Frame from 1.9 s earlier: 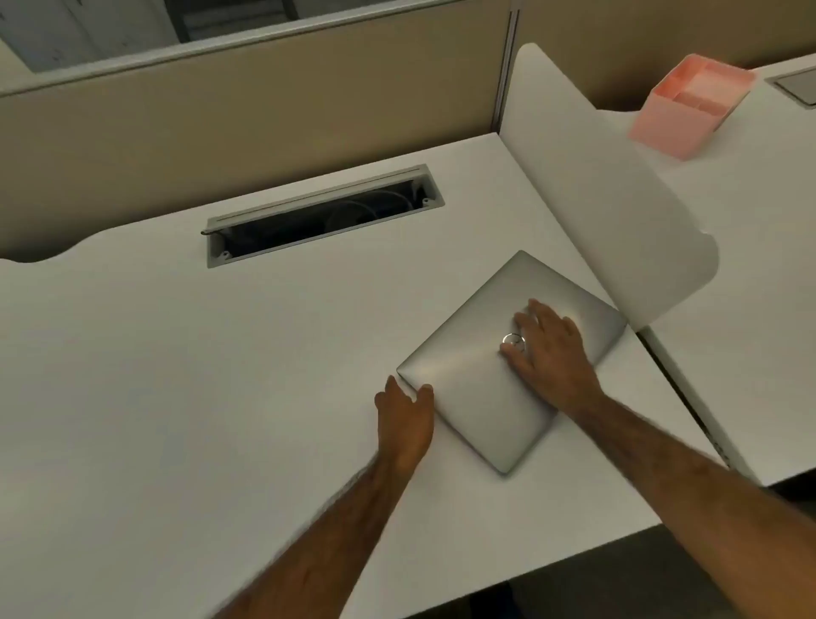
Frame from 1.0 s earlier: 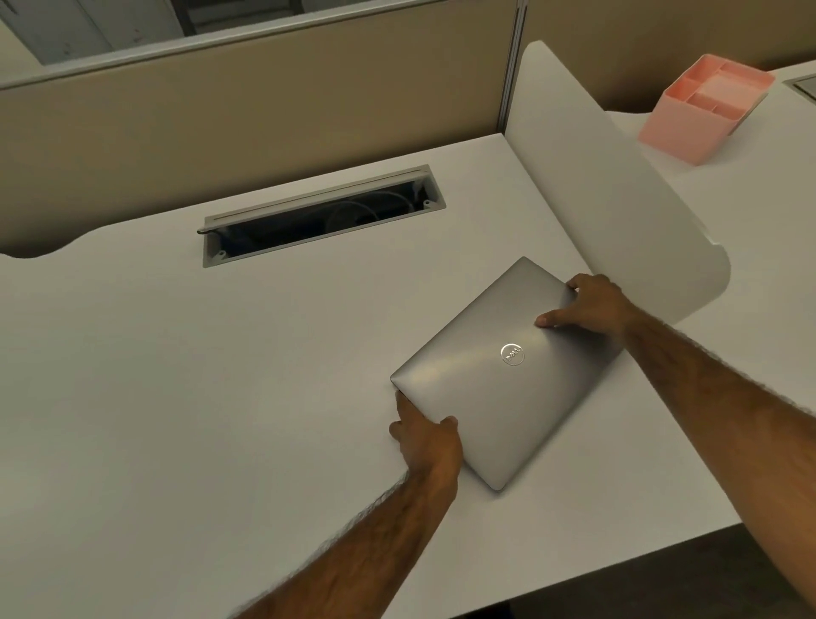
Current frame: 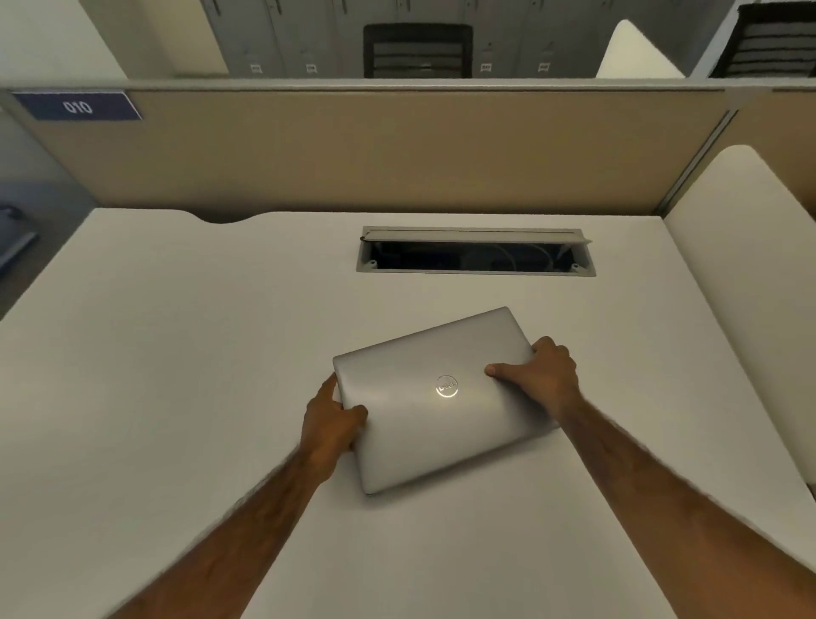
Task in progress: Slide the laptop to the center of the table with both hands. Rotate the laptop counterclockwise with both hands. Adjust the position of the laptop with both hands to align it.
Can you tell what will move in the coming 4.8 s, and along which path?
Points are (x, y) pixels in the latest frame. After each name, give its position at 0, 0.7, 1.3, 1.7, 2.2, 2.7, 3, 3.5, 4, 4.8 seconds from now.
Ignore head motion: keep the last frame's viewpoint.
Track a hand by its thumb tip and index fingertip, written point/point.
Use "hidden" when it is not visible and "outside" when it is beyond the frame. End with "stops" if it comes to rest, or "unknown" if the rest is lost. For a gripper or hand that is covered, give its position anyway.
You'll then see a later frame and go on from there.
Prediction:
silver Dell laptop: (446, 388) (421, 378) (419, 378) (421, 378) (413, 378) (402, 373) stops
left hand: (362, 416)/(345, 372) (336, 404)/(329, 367) (374, 359)/(355, 330) (409, 339)/(403, 326) (400, 341)/(391, 328) (368, 352)/(352, 342) (365, 376)/(346, 367) (366, 381)/(345, 369) (369, 379)/(346, 368) (365, 373)/(348, 366)
right hand: (486, 366)/(530, 355) (458, 358)/(503, 350) (523, 383)/(526, 390) (455, 414)/(470, 420) (439, 400)/(472, 392) (427, 371)/(458, 357) (428, 367)/(456, 351) (430, 359)/(456, 345) (444, 375)/(456, 367) (449, 383)/(459, 388)

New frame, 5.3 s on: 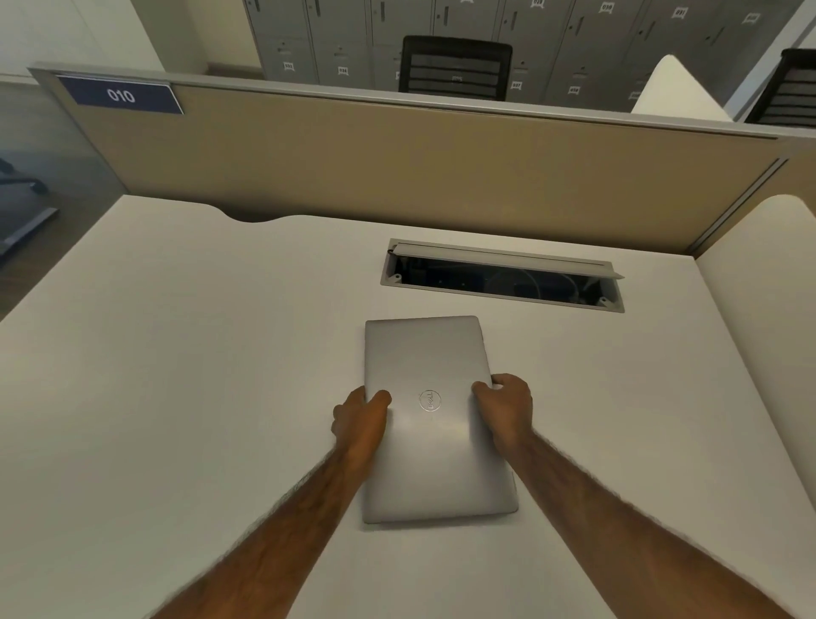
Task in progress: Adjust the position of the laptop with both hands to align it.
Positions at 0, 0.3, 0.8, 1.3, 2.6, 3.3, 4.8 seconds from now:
silver Dell laptop: (430, 402) (429, 406) (422, 407) (424, 414) (426, 414) (450, 409) (460, 401)
left hand: (385, 397)/(378, 392) (389, 419)/(366, 412) (398, 462)/(370, 441) (424, 481)/(389, 467) (352, 386)/(344, 380) (370, 392)/(362, 381) (385, 391)/(369, 375)
right hand: (479, 391)/(475, 393) (466, 367)/(468, 369) (437, 353)/(441, 356) (421, 357)/(426, 355) (494, 455)/(508, 454) (508, 424)/(535, 419) (516, 410)/(548, 401)

